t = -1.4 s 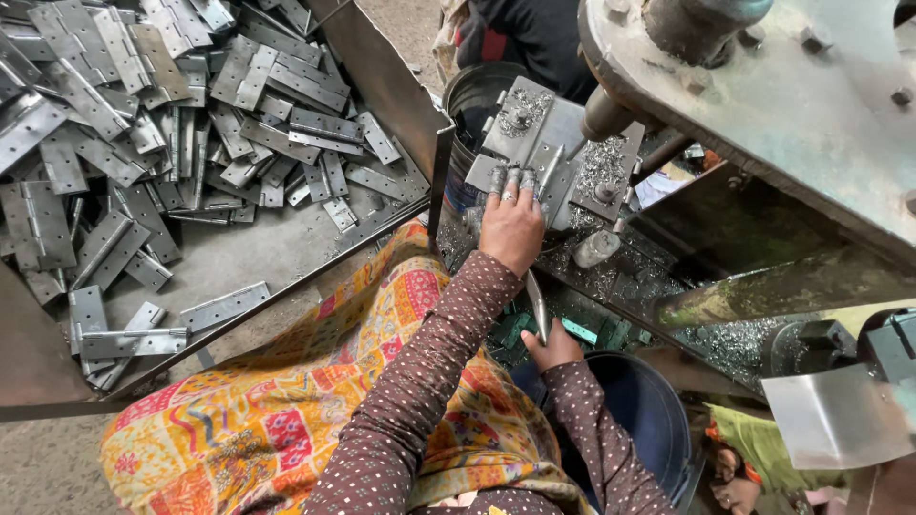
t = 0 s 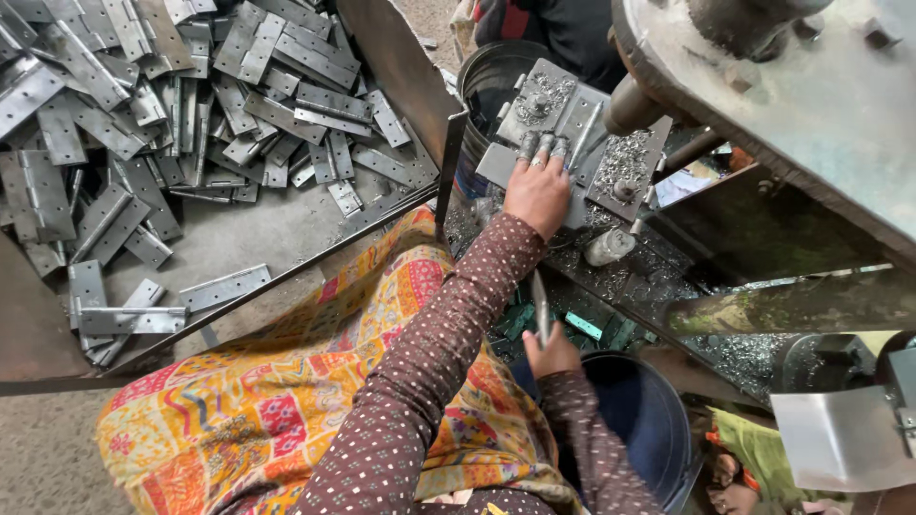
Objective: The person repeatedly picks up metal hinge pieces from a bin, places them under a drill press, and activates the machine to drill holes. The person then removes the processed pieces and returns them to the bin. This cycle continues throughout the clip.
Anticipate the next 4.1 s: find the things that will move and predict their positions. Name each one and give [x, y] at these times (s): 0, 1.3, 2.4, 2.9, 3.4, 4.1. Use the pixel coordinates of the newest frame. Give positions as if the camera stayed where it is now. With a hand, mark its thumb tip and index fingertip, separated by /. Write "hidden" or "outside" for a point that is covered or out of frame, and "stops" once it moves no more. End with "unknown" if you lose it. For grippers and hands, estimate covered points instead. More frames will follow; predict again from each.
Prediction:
metal lever handle: [540, 303] [559, 302] [552, 298] [552, 306] [558, 300] [546, 316]
steel butt hinge: [580, 136] [594, 119] stops
steel butt hinge: [332, 157] [332, 157] [311, 203] [458, 176] [568, 190] [570, 180]
left hand: [562, 183]/[557, 179] [378, 171]/[349, 159] [318, 228]/[290, 223] [444, 208]/[430, 185] [549, 234]/[547, 219] [548, 216]/[546, 203]
right hand: [529, 334]/[545, 336] [543, 335]/[563, 341] [535, 326]/[556, 332] [536, 335]/[564, 329] [542, 328]/[573, 327] [533, 339]/[565, 328]

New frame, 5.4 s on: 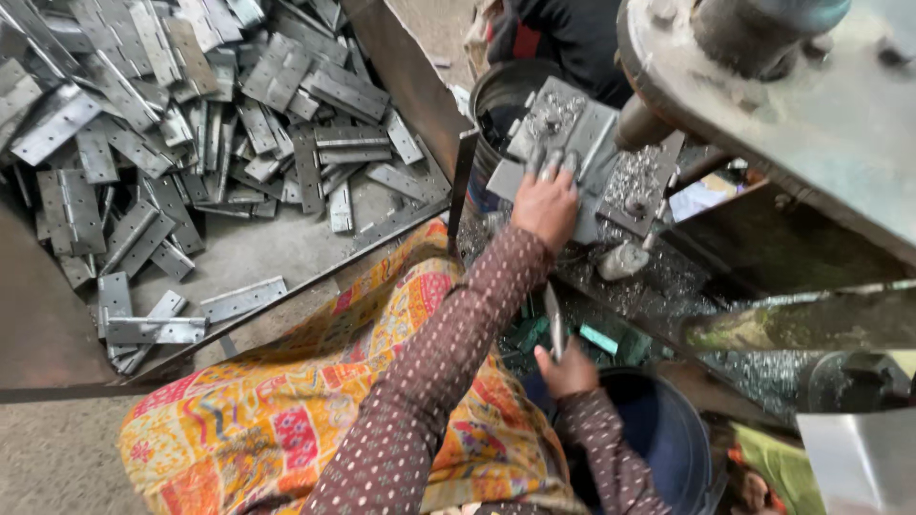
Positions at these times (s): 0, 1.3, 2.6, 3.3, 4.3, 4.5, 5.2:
steel butt hinge: [590, 150] [565, 188] [570, 161] [582, 147] [602, 128] stops
left hand: [569, 196]/[566, 193] [606, 215]/[595, 211] [559, 201]/[554, 193] [568, 189]/[563, 180] [531, 209]/[529, 196] [401, 196]/[384, 193] [330, 181]/[319, 172]

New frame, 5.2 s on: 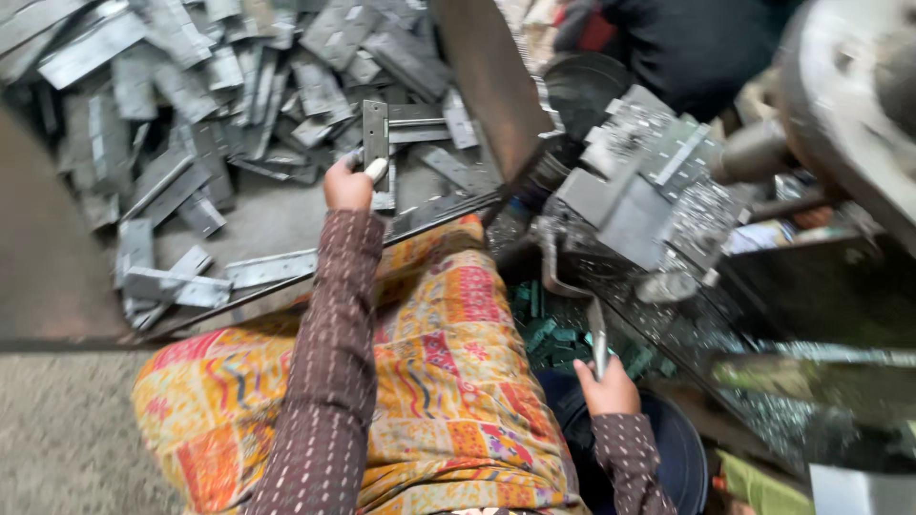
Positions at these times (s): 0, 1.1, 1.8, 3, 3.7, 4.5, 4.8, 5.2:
metal lever handle: [597, 333] [598, 333] [597, 335] [593, 340] [604, 343] [605, 340] [594, 337] [579, 343]
steel butt hinge: [376, 143] [659, 224] [668, 196] [687, 165] [655, 234] [642, 216] [660, 208] [657, 214]
left hand: [387, 158]/[376, 146] [636, 265]/[628, 252] [652, 241]/[634, 230] [655, 210]/[645, 208] [635, 285]/[633, 266] [649, 265]/[627, 237] [641, 249]/[638, 239] [641, 252]/[641, 235]

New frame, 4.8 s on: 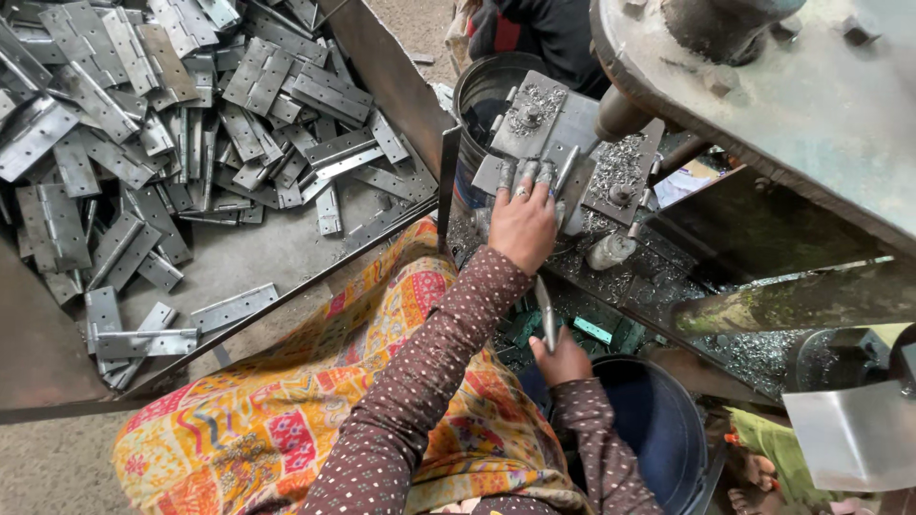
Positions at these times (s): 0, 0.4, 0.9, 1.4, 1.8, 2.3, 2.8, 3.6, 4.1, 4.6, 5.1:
steel butt hinge: [563, 177] [559, 183] [562, 164] [571, 148] [576, 134] [581, 125] stops
steel butt hinge: [328, 210] [328, 210] [328, 210] [328, 210] [328, 210] [328, 210] [321, 211] [323, 230] [327, 238] [517, 199] [556, 187]
left hand: [546, 216]/[543, 208] [544, 218]/[542, 203] [540, 219]/[539, 209] [554, 196]/[552, 184] [553, 190]/[549, 189] [505, 206]/[498, 192] [337, 235]/[307, 219] [305, 243]/[303, 216] [310, 244]/[318, 233] [513, 241]/[516, 207] [545, 230]/[539, 214]

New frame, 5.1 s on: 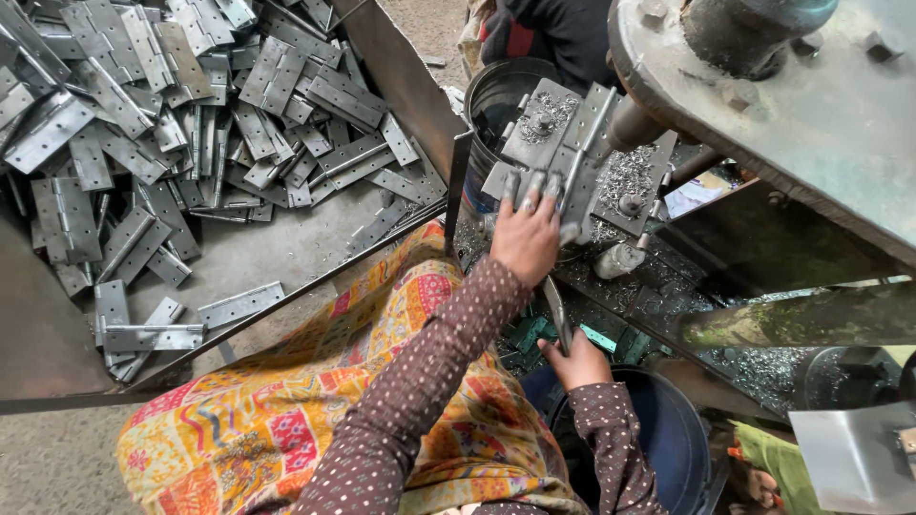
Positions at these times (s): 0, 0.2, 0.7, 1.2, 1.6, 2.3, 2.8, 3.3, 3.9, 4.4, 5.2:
metal lever handle: [557, 313] [552, 317] [540, 325] [543, 320] [546, 321] [535, 324] [557, 327] [553, 312] [559, 321] [554, 316] [557, 310]
steel butt hinge: [568, 186] [564, 191] [573, 183] [578, 162] [577, 149] [587, 134] [581, 143] [586, 133] [588, 223] [555, 186] [574, 165]
left hand: [555, 229]/[549, 213] [548, 230]/[545, 216] [552, 230]/[550, 220] [555, 211]/[552, 207] [558, 199]/[556, 195] [566, 179]/[563, 178] [558, 252]/[554, 226] [570, 195]/[559, 190] [583, 236]/[578, 235] [560, 230]/[538, 197] [557, 205]/[553, 195]
right hand: [537, 344]/[563, 352] [538, 346]/[562, 352] [528, 348]/[545, 343] [521, 340]/[538, 338] [534, 348]/[553, 349] [524, 343]/[540, 343] [541, 345]/[560, 351] stops

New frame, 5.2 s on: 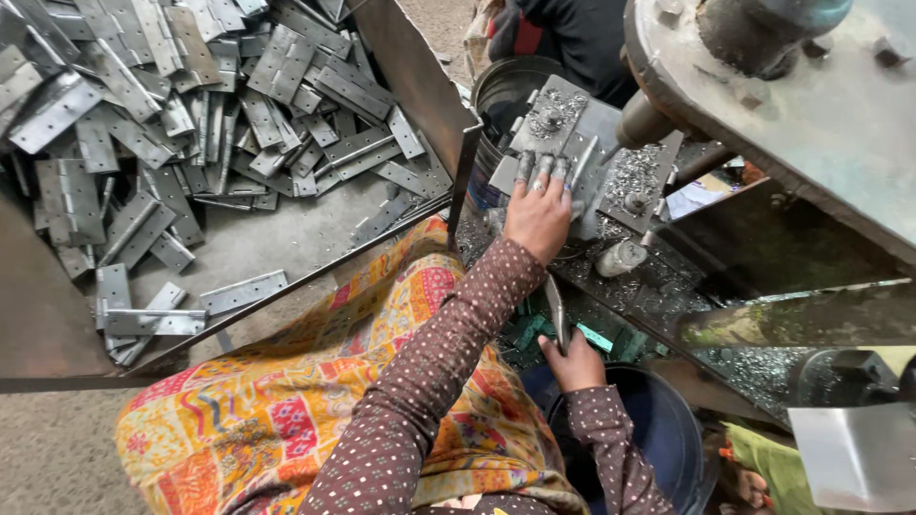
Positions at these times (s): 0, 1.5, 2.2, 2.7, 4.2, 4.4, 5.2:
metal lever handle: [557, 312] [543, 325] [555, 319] [554, 319] [550, 326] [546, 323] [543, 332]
steel butt hinge: [578, 169] [599, 135] [604, 133] [604, 133] [604, 133] [604, 133] hidden
steel butt hinge: [361, 150] [361, 150] [366, 154] [389, 175] [581, 195] [586, 188] [579, 176]
left hand: [561, 207]/[557, 198] [570, 198]/[568, 190] [357, 176]/[352, 160] [366, 200]/[358, 193] [561, 232]/[556, 225] [566, 225]/[557, 218] [564, 221]/[557, 212]

